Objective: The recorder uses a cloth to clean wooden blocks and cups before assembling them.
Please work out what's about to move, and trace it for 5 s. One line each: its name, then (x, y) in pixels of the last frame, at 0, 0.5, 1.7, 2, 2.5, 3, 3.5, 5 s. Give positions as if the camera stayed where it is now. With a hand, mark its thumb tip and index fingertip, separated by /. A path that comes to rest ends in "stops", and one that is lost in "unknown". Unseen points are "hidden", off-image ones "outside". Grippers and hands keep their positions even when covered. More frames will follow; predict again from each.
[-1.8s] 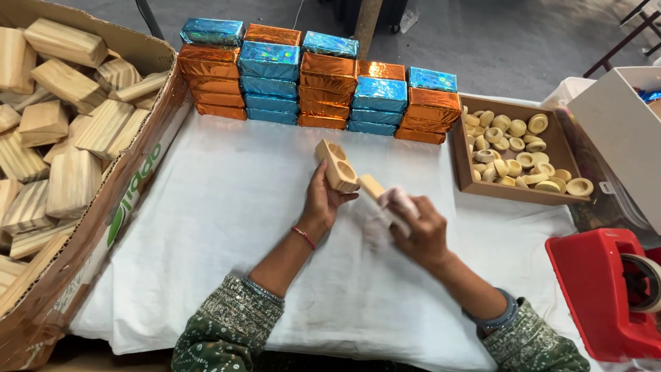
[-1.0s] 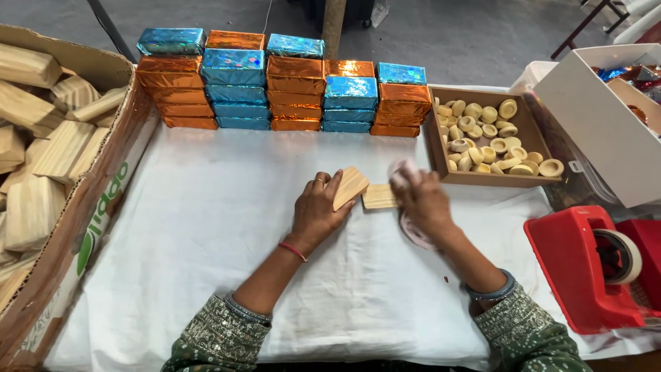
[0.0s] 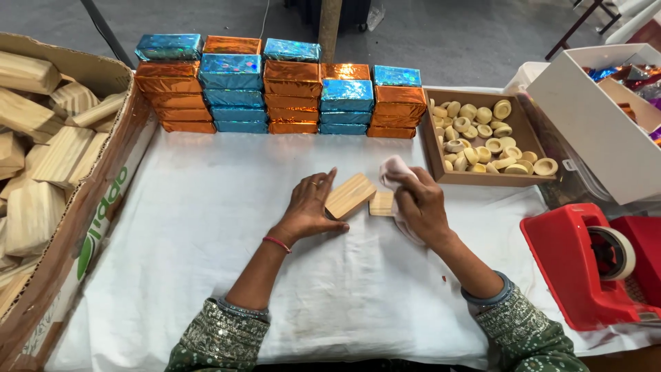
wooden two-hole box with swivel lid: (351, 196) (351, 186) (359, 187) (357, 185) (360, 182) (366, 180) (371, 179) (333, 191)
pale pink cloth: (396, 181) (379, 201) (383, 168) (381, 167) (418, 177) (404, 196) (409, 194) (389, 196)
left hand: (348, 234)/(333, 171) (341, 225)/(330, 183) (353, 220)/(348, 172) (355, 206)/(346, 173) (347, 189)/(348, 182) (351, 210)/(350, 184) (353, 205)/(354, 184) (326, 180)/(317, 162)
right hand: (403, 188)/(389, 176) (337, 217)/(330, 187) (375, 178)/(374, 164) (380, 181)/(374, 164) (402, 195)/(392, 174) (352, 220)/(345, 198) (359, 218)/(348, 191) (365, 223)/(363, 187)

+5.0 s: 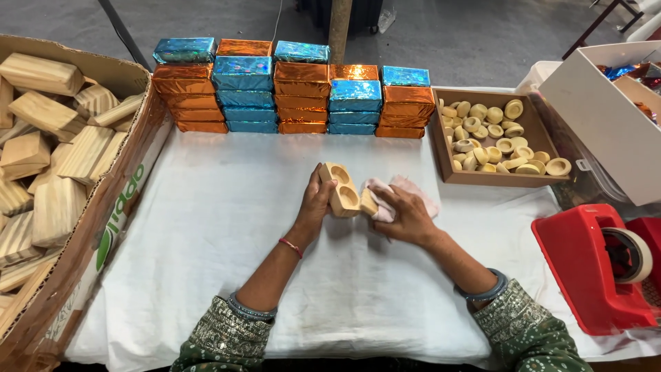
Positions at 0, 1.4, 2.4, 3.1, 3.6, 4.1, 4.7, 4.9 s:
wooden two-hole box with swivel lid: (342, 191) (318, 181) (332, 182) (361, 223) (350, 206) (344, 203) (346, 203) (349, 202)
pale pink cloth: (398, 197) (360, 230) (415, 211) (370, 183) (389, 180) (368, 198) (360, 186) (364, 186)
left hand: (335, 181)/(327, 164) (300, 166)/(313, 160) (306, 160)/(331, 158) (354, 192)/(369, 202) (325, 173)/(354, 182) (329, 176)/(358, 185) (333, 177)/(358, 177) (337, 180)/(358, 175)
right hand: (374, 224)/(372, 189) (363, 253)/(359, 199) (419, 208)/(410, 198) (374, 197)/(373, 182) (381, 190)/(385, 182) (346, 229)/(339, 202) (360, 221)/(357, 191) (368, 219)/(359, 191)

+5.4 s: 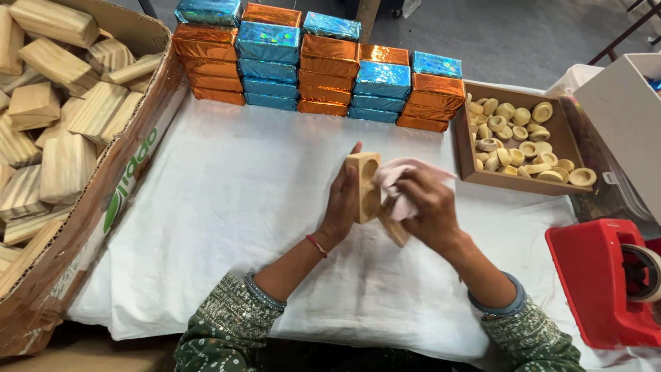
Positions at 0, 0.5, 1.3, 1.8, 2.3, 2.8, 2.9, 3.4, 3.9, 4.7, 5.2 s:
wooden two-hole box with swivel lid: (366, 190) (365, 189) (346, 177) (390, 186) (392, 193) (383, 196) (388, 193) (385, 188) (400, 182) (404, 180) (408, 178)
pale pink cloth: (403, 183) (388, 186) (388, 186) (427, 172) (420, 174) (408, 178) (421, 172) (422, 180) (398, 199) (387, 208) (402, 210)
left hand: (351, 168)/(360, 142) (356, 178)/(360, 145) (345, 160)/(327, 139) (391, 208)/(376, 176) (392, 212)/(380, 180) (391, 211)/(384, 179) (390, 209)/(381, 176) (386, 206)/(377, 173) (386, 210)/(390, 182) (387, 210)/(384, 176) (376, 205)/(388, 178)
right hand: (395, 202)/(393, 185) (383, 204)/(387, 187) (377, 222)/(383, 200) (420, 200)/(441, 186) (417, 204)/(431, 190) (408, 209)/(406, 186) (421, 192)/(422, 170) (427, 183)/(426, 163) (400, 209)/(408, 189) (389, 229)/(395, 204) (402, 208)/(395, 201)

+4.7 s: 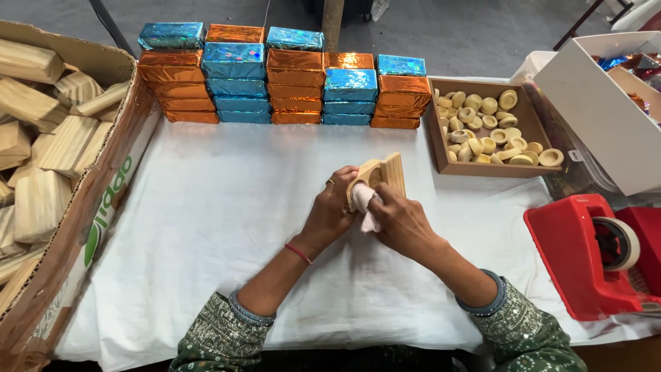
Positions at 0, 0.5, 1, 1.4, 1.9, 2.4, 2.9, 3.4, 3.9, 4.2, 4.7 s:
wooden two-hole box with swivel lid: (376, 176) (380, 173) (383, 177) (381, 179) (376, 180) (369, 185) (368, 186) (363, 190) (363, 190) (363, 191) (379, 216)
pale pink cloth: (365, 205) (379, 205) (366, 208) (365, 211) (361, 212) (353, 222) (355, 248) (417, 197) (419, 197) (420, 197) (410, 208)
left hand: (363, 206)/(356, 174) (353, 203)/(360, 175) (359, 204)/(361, 176) (356, 203)/(361, 176) (355, 205)/(357, 176) (357, 205)/(349, 173) (350, 204)/(346, 173) (345, 201)/(348, 171) (345, 197)/(348, 169) (347, 199)/(350, 168) (372, 203)/(362, 191)
right hand: (369, 225)/(372, 200) (379, 203)/(372, 197) (366, 229)/(371, 203) (360, 229)/(366, 217) (367, 233)/(373, 219) (359, 242)/(364, 226) (365, 256)/(364, 242) (402, 196)/(407, 195) (401, 204)/(402, 199) (402, 205)/(403, 199) (394, 220)/(391, 213)

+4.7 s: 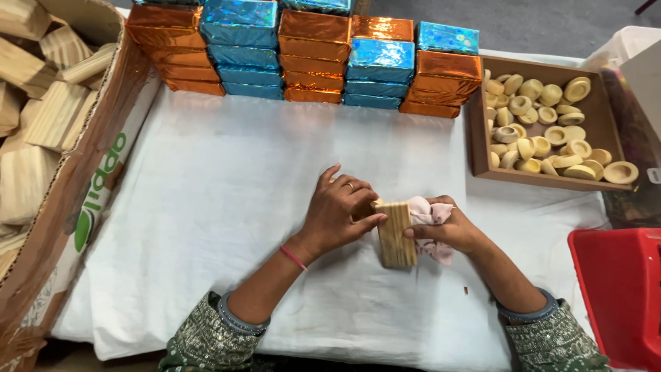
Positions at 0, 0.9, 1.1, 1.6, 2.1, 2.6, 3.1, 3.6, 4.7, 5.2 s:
wooden two-hole box with swivel lid: (393, 229) (392, 228) (399, 224) (392, 210) (385, 198) (381, 214) (377, 215) (362, 206) (365, 211) (360, 202)
pale pink cloth: (430, 222) (433, 219) (438, 214) (443, 209) (432, 222) (425, 212) (423, 216) (384, 233) (373, 266) (370, 258)
left hand: (385, 218)/(375, 201) (368, 212)/(374, 201) (367, 220)/(374, 192) (377, 230)/(364, 192) (378, 207)/(365, 187) (381, 218)/(393, 210) (377, 215)/(395, 204) (354, 183)/(384, 194) (357, 196)/(373, 195) (345, 178)/(371, 188)
right hand: (409, 234)/(407, 225) (411, 227)/(409, 222) (418, 219)/(417, 216) (421, 207)/(415, 199) (423, 215)/(415, 199) (410, 216)/(405, 196) (415, 226)/(416, 208) (378, 252)/(374, 231) (370, 285)/(364, 275) (367, 273)/(357, 256)

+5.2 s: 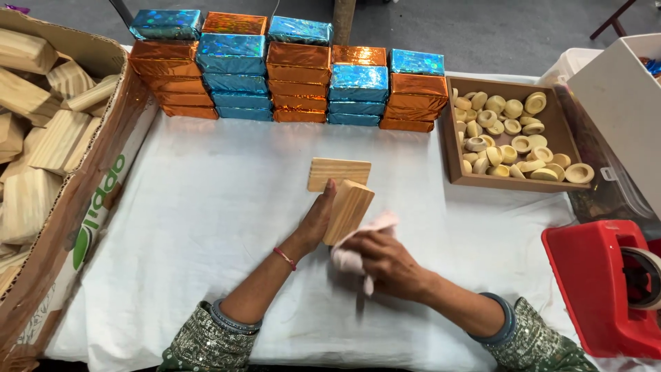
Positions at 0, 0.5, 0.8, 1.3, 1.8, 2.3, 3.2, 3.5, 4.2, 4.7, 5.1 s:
wooden two-hole box with swivel lid: (346, 205) (354, 211) (351, 207) (349, 205) (359, 203) (358, 205) (351, 206) (337, 197) (345, 188) stops
pale pink cloth: (357, 253) (402, 207) (390, 217) (362, 237) (377, 234) (358, 255) (382, 217) (363, 227) (343, 243) (344, 250) (351, 229)
left hand: (331, 182)/(356, 192) (350, 197)/(357, 195) (339, 187)/(358, 190) (335, 181)/(370, 195) (361, 206)/(372, 190) (351, 200)/(366, 200) (334, 185)/(353, 187) (311, 175)/(343, 177) (343, 191)/(341, 154) (327, 179)/(354, 172) (318, 174)/(355, 181)
right hand: (356, 268)/(345, 252) (393, 211)/(391, 198) (379, 222)/(378, 210) (359, 255)/(354, 239) (364, 249)/(365, 235) (355, 259)/(357, 242) (365, 227)/(364, 200) (354, 246)/(356, 235) (345, 254)/(342, 242) (335, 263)/(335, 246) (350, 246)/(347, 229)

